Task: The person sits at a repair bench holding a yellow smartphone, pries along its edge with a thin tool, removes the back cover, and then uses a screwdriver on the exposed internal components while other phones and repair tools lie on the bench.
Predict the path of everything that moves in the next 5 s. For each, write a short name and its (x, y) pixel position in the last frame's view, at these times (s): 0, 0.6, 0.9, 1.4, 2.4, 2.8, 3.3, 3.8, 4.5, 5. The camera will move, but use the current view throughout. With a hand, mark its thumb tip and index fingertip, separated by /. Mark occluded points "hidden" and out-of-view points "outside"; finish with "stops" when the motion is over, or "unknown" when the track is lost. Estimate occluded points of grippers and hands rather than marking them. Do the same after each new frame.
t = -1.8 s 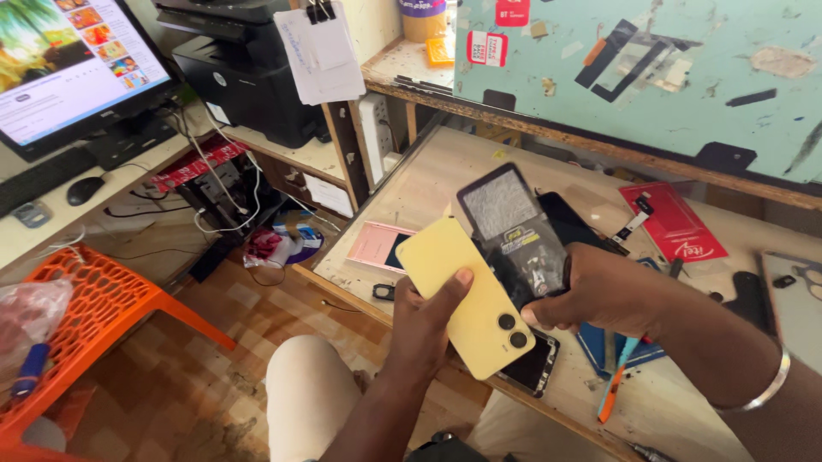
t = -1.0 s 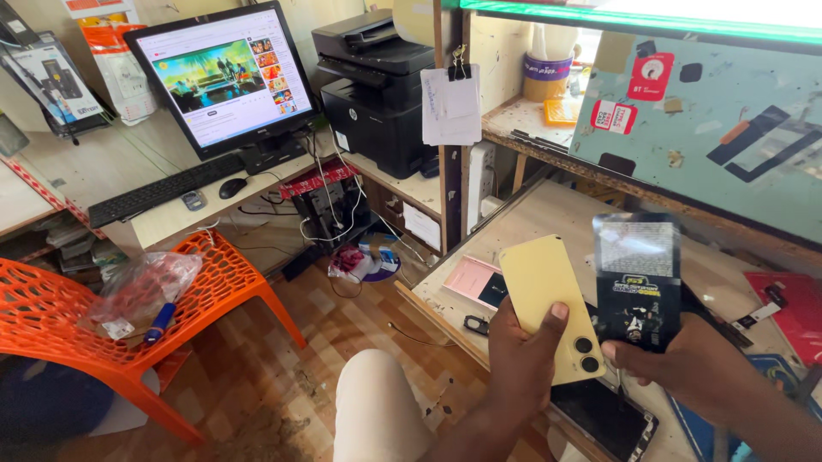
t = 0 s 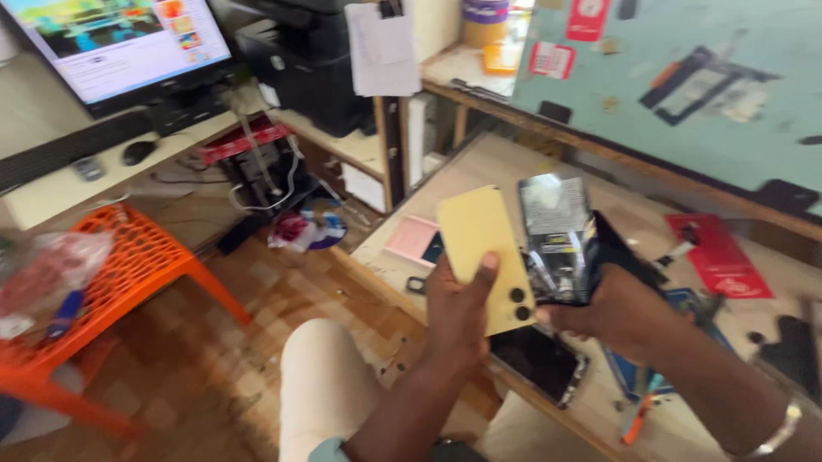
yellow smartphone: (485, 261) (461, 250) (484, 263) (487, 264) (489, 267) (493, 268) (492, 268) (490, 268) (468, 261) (470, 264)
screen protector sheet with black printed backing: (557, 240) (597, 223) (618, 221) (608, 230) (613, 231) (605, 229) (612, 223) (605, 220) (539, 210) (549, 221)
thin metal pry tool: hidden (552, 338) (552, 338) (552, 338) (552, 338) (552, 338) (552, 338) (552, 338) (552, 338) (642, 283)
left hand: (492, 257)/(490, 245) (462, 241)/(463, 231) (489, 261)/(488, 250) (496, 265)/(495, 255) (500, 266)/(497, 256) (501, 270)/(501, 263) (502, 268)/(503, 261) (497, 267)/(499, 257) (473, 259)/(477, 252) (471, 263)/(475, 254)
right hand: (538, 316)/(558, 317) (553, 308)/(572, 302) (548, 288)/(556, 282) (542, 293)/(552, 290) (544, 290)/(550, 296) (543, 296)/(547, 296) (544, 293)/(552, 292) (542, 292)/(545, 289) (542, 320)/(562, 300) (564, 328)/(558, 300)

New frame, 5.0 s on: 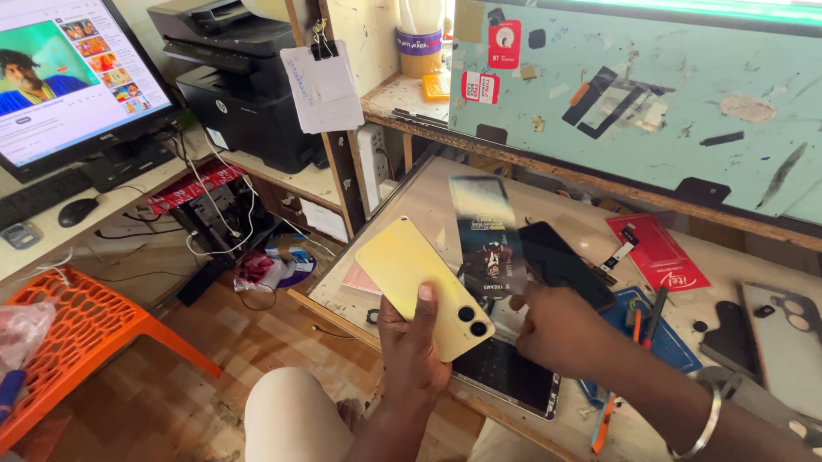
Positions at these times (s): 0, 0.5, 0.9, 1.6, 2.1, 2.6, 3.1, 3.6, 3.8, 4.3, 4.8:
yellow smartphone: (424, 289) (416, 288) (416, 292) (422, 304) (422, 302) (426, 300) (442, 296) (438, 297) (437, 299) (439, 296) (445, 296)
screen protector sheet with black printed backing: (488, 240) (488, 240) (488, 240) (493, 255) (496, 249) (517, 245) (552, 274) (557, 265) (556, 273) (546, 281) (534, 266)
thin metal pry tool: (581, 289) (680, 200) (635, 250) hidden hidden hidden hidden hidden hidden hidden hidden
left hand: (425, 288)/(428, 278) (407, 286)/(414, 270) (404, 291)/(413, 273) (407, 303)/(427, 272) (410, 301)/(424, 282) (422, 298)/(429, 283) (444, 293)/(451, 286) (442, 296)/(450, 293) (439, 297)/(445, 290) (440, 291)/(450, 287) (451, 293)/(457, 292)
right hand: (526, 338)/(518, 310) (579, 241)/(580, 234) (573, 261)/(568, 278) (478, 345)/(470, 336) (489, 326)/(489, 325) (487, 319)/(490, 326) (490, 310)/(504, 304) (493, 312)/(505, 309) (491, 314)/(501, 308) stops

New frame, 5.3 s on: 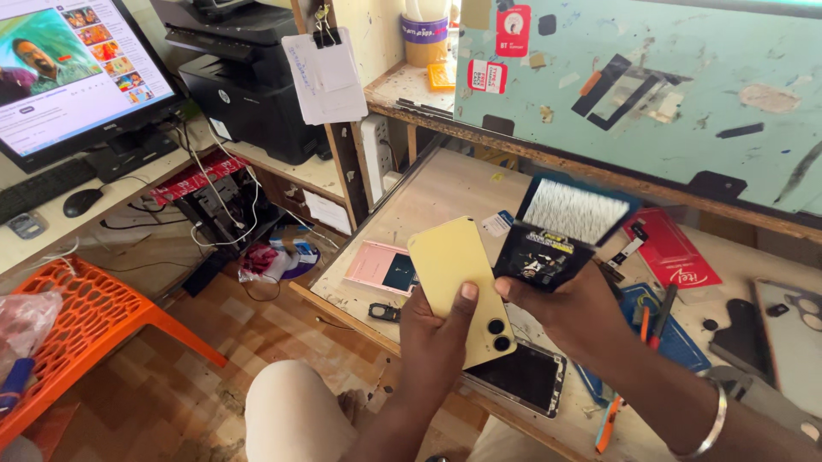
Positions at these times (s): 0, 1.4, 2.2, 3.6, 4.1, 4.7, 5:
yellow smartphone: (461, 291) (446, 284) (443, 283) (468, 283) (467, 285) (473, 285) (476, 287)
screen protector sheet with black printed backing: (560, 234) (617, 315) stops
thin metal pry tool: hidden (585, 252) (564, 271) (511, 275) (505, 273) (515, 279) (514, 281)
left hand: (468, 286)/(473, 281) (442, 274)/(453, 267) (442, 273)/(452, 268) (473, 275)/(481, 273) (471, 276)/(479, 273) (481, 281)/(488, 277) (487, 279)/(475, 263)
right hand: (500, 287)/(500, 267) (546, 263)/(553, 256) (532, 275)/(539, 270) (508, 283)/(510, 289) (505, 284)/(505, 292) (512, 279)/(516, 275) (522, 281)/(520, 271)

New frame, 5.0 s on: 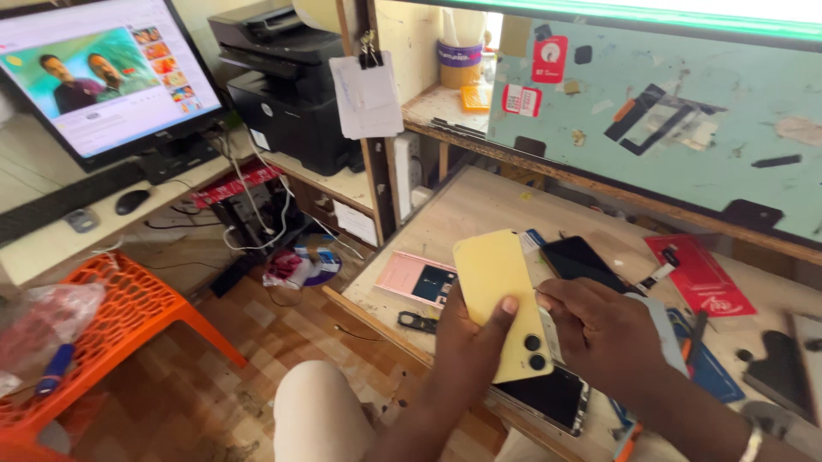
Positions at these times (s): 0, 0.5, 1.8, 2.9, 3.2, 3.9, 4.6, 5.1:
yellow smartphone: (502, 305) (500, 301) (501, 309) (516, 318) (520, 322) (524, 274) (507, 280) (509, 279)
thin metal pry tool: (541, 302) (545, 298) (545, 304) hidden hidden (562, 265) (551, 278) (547, 268)
left hand: (513, 298)/(501, 281) (540, 311)/(439, 247) (530, 305)/(451, 246) (535, 305)/(467, 255) (542, 312)/(475, 257) (562, 287)/(473, 226) (549, 293)/(468, 225) (549, 283)/(471, 229)
right hand: (548, 302)/(547, 292) (551, 310)/(544, 291) (548, 315)/(542, 295) (568, 314)/(537, 279) (570, 302)/(540, 267) (567, 277)/(559, 266) (557, 289)/(553, 275) (554, 279)/(551, 257)

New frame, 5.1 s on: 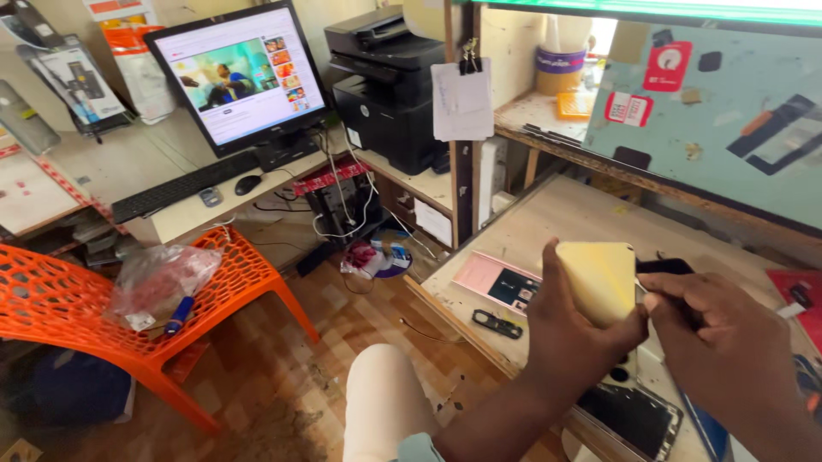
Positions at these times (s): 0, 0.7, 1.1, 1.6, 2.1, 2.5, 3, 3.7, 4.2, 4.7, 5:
yellow smartphone: (600, 295) (598, 300) (599, 307) (606, 306) (607, 310) (620, 331) (611, 321) (634, 302) (630, 277) (640, 283) (638, 289)
thin metal pry tool: (645, 290) (640, 294) (638, 296) (644, 294) (649, 284) (658, 269) (662, 281) (685, 295) stops
left hand: (648, 306)/(563, 240) (646, 310)/(558, 243) (644, 311)/(558, 243) (649, 315)/(574, 245) (652, 324)/(569, 246) (674, 343)/(610, 263) (650, 320)/(574, 248) (672, 336)/(588, 243) (662, 317)/(596, 219) (658, 327)/(621, 227) (660, 325)/(626, 234)
right hand: (652, 303)/(651, 279) (646, 303)/(644, 281) (642, 312)/(634, 280) (646, 304)/(647, 301) (651, 295)/(656, 296) (660, 288)/(660, 284) (680, 295)/(676, 276) (689, 300)/(683, 295) (684, 303)/(681, 306) (689, 303)/(698, 293) (675, 302)/(676, 298)

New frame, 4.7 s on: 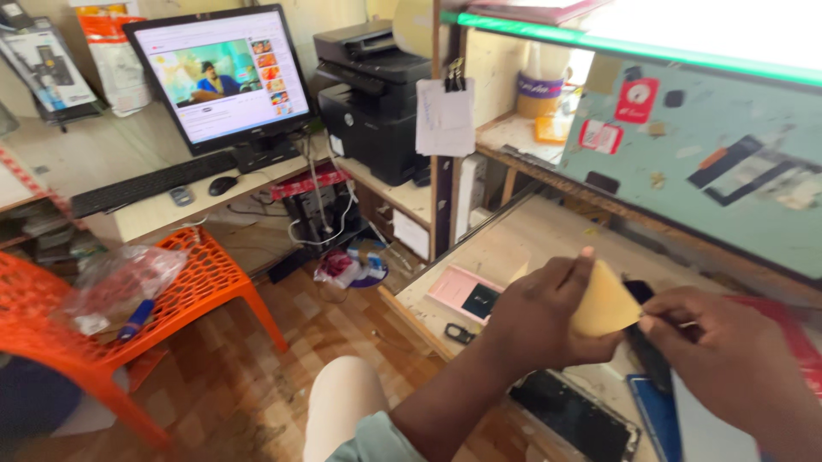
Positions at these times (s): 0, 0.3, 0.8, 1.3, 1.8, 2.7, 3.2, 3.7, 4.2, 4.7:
yellow smartphone: (601, 303) (599, 308) (600, 311) (605, 322) (620, 332) (565, 293) (563, 303) (574, 310) (576, 310) (586, 309)
thin metal pry tool: (645, 314) (639, 315) (637, 323) (662, 287) (664, 307) (639, 302) (642, 312) (650, 313) (678, 295) (676, 319)
left hand: (616, 345)/(586, 248) (618, 344)/(590, 254) (620, 347)/(589, 255) (635, 360)/(599, 263) (642, 381)/(610, 276) (600, 313)/(595, 299) (600, 320)/(597, 312) (621, 349)/(615, 287) (608, 336)/(624, 300) (607, 332)/(626, 310)
right hand: (645, 323)/(654, 314) (633, 322)/(634, 319) (640, 330)/(634, 325) (653, 313)/(649, 322) (656, 341)/(637, 318) (619, 324)/(603, 313) (618, 321)/(605, 291) (628, 324)/(618, 291) (650, 309)/(634, 315) (640, 332)/(619, 310)

